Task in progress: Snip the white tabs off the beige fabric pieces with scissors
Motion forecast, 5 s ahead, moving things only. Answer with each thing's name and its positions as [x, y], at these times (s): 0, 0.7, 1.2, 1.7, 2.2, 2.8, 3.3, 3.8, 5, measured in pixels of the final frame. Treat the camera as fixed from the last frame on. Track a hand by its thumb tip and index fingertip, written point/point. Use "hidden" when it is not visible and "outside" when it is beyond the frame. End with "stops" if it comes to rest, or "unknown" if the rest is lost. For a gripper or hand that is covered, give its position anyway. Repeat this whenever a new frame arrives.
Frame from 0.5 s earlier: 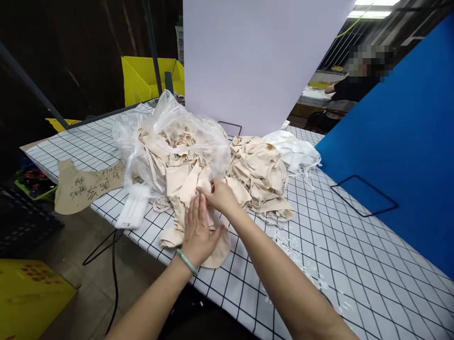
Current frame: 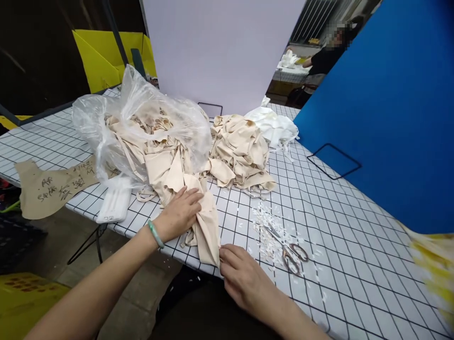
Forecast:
metal scissors: [284, 246] [284, 246] [284, 246] [284, 246] [284, 246] [280, 239] [293, 237] [262, 240] [264, 264]
beige fabric piece: [206, 230] [227, 239] [239, 242] [233, 246] [246, 259] [230, 222] [227, 224] [236, 221] [243, 234]
left hand: [194, 209]/[201, 210] [192, 209]/[202, 204] [217, 225]/[215, 228] [223, 215]/[220, 224] [231, 232]/[230, 246] [222, 182]/[227, 191] [267, 229]/[268, 243] [274, 224]/[279, 240] [277, 241]/[279, 255]
right hand: [231, 274]/[222, 281] [264, 275]/[264, 276] [245, 221]/[236, 220] [237, 225]/[233, 218] [232, 216]/[231, 224] [304, 252]/[297, 250] [312, 249]/[309, 245] [260, 244]/[265, 234] [269, 270]/[291, 282]

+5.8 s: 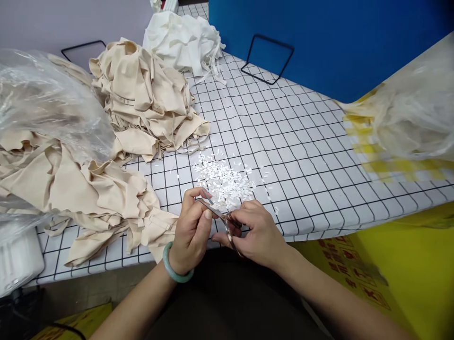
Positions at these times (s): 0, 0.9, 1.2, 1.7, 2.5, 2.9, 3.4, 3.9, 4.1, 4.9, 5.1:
metal scissors: [225, 219] [216, 218] [212, 235] [192, 245] [179, 257] [149, 233] [153, 227] [197, 234] [204, 230] [204, 230] [209, 227]
beige fabric piece: [162, 230] [183, 233] [172, 237] [168, 237] [167, 249] [163, 251] [164, 266] [191, 240] [198, 234] [204, 228] [209, 223]
left hand: [209, 209]/[216, 223] [166, 233]/[170, 233] [131, 244]/[146, 241] [122, 211]/[124, 214] [146, 230]/[149, 234] [137, 258]/[151, 267] [163, 238]/[177, 252] [178, 217]/[192, 225] [185, 218]/[197, 230] [191, 223]/[205, 232] [196, 221]/[209, 233]
right hand: [213, 233]/[236, 236] [204, 231]/[214, 226] [202, 252]/[214, 222] [194, 237]/[199, 232] [179, 245]/[184, 227] [164, 231]/[174, 223] [161, 230]/[169, 221] [192, 245]/[215, 233] [195, 245]/[222, 237] [194, 240]/[226, 239] [199, 235]/[230, 237]

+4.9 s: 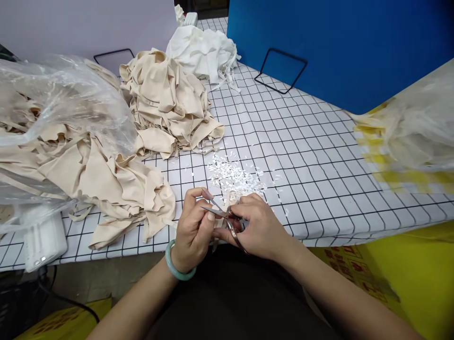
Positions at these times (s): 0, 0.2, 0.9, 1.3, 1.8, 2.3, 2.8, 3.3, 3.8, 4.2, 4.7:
metal scissors: [226, 216] [229, 216] [279, 208] [212, 229] [213, 231] [203, 232] [190, 43] [160, 162] [211, 194] [232, 220] [201, 198]
beige fabric piece: [221, 219] [226, 215] [197, 229] [187, 236] [196, 231] [193, 237] [154, 96] [138, 89] hidden hidden hidden
beige fabric piece: hidden hidden hidden hidden hidden hidden hidden [146, 204] [170, 200] [190, 211] [166, 207]
left hand: [211, 212]/[224, 222] [216, 210]/[227, 223] [176, 204]/[182, 219] [163, 227]/[176, 236] [186, 218]/[200, 232] [177, 241]/[191, 225] [131, 82]/[131, 67] [128, 173]/[134, 165] [130, 188]/[142, 172] [154, 196]/[162, 198] [162, 250]/[168, 252]
right hand: [211, 229]/[240, 232] [215, 226]/[243, 231] [248, 211]/[260, 194] [196, 241]/[201, 223] [196, 242]/[200, 236] [209, 228]/[203, 230] [165, 68]/[179, 68] [147, 164]/[152, 156] [182, 210]/[187, 201] [209, 226]/[211, 216] [187, 208]/[186, 201]

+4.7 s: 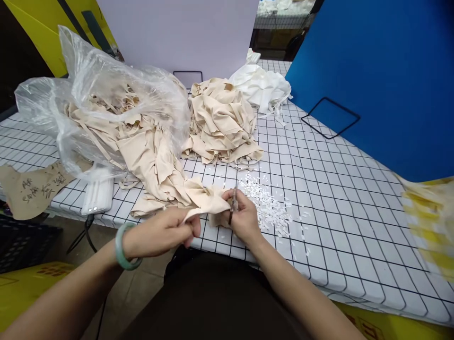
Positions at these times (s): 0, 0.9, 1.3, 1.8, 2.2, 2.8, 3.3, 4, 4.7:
metal scissors: [233, 204] [241, 208] [249, 222] [242, 223] [241, 221] [253, 226] [253, 225] [267, 231] [287, 219]
beige fabric piece: [206, 200] [209, 203] [209, 202] [218, 205] [210, 195] [218, 192] [221, 190] [232, 194] [222, 221]
left hand: [199, 232]/[203, 236] [212, 225]/[217, 231] [216, 216]/[220, 231] [219, 204]/[227, 217] [229, 201]/[237, 215] [244, 212]/[244, 227] [247, 215]/[250, 229] [262, 217]/[264, 231] [195, 185]/[199, 184]
right hand: [218, 208]/[220, 202] [228, 205]/[233, 205] [226, 224]/[225, 217] [222, 227]/[226, 223] [220, 225]/[223, 220] [238, 235]/[260, 243] [238, 233]/[260, 242] [251, 233]/[276, 252] [262, 222]/[279, 220]

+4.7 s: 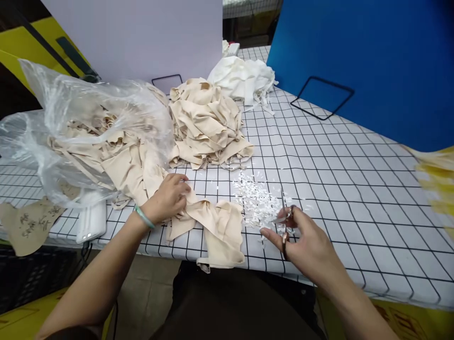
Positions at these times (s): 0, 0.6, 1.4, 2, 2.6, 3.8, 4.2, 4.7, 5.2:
metal scissors: [286, 220] [229, 176] [236, 210] [246, 233] [246, 232] [218, 247] [209, 65] [187, 192] [191, 213]
beige fabric piece: [219, 230] [215, 236] [217, 248] [232, 241] [235, 237] [214, 239] [196, 112] [194, 114] hidden
left hand: [185, 196]/[190, 194] [192, 210]/[188, 222] [208, 211]/[221, 223] [228, 225]/[231, 242] [231, 227]/[242, 241] [205, 249]/[212, 245] [181, 103]/[182, 99] [159, 182]/[169, 178] [168, 186]/[174, 187]
right hand: [259, 227]/[277, 220] [207, 196]/[215, 188] [212, 229]/[224, 219] [231, 250]/[255, 252] [229, 246]/[254, 252] [222, 257]/[221, 254] [197, 93]/[200, 85] [196, 201]/[194, 196] [200, 221]/[198, 218]

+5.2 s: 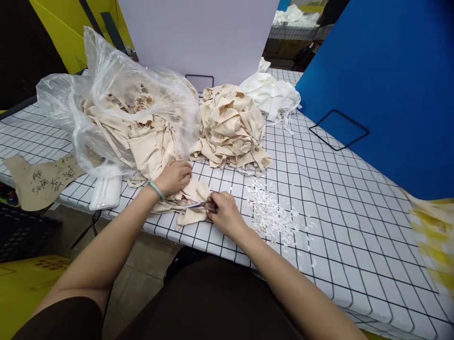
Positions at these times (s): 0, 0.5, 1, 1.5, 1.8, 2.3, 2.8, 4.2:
metal scissors: [205, 204] [270, 194] [259, 194] [238, 184] [228, 195] [250, 232] [249, 214] [259, 233]
beige fabric piece: [190, 201] [222, 208] [225, 213] [224, 212] [216, 226] [205, 221] [220, 219] [200, 214]
left hand: [186, 174]/[191, 177] [224, 223]/[225, 229] [218, 215]/[218, 213] [225, 217]/[225, 230] [224, 194]/[229, 210] [245, 215]/[246, 227] [240, 205]/[248, 218] [257, 224]/[258, 238]
right hand: [212, 214]/[212, 210] [244, 203]/[255, 201] [233, 208]/[238, 207] [220, 198]/[225, 196] [213, 208]/[220, 213] [236, 245]/[256, 248] [227, 221]/[230, 221] [243, 242]/[270, 254]

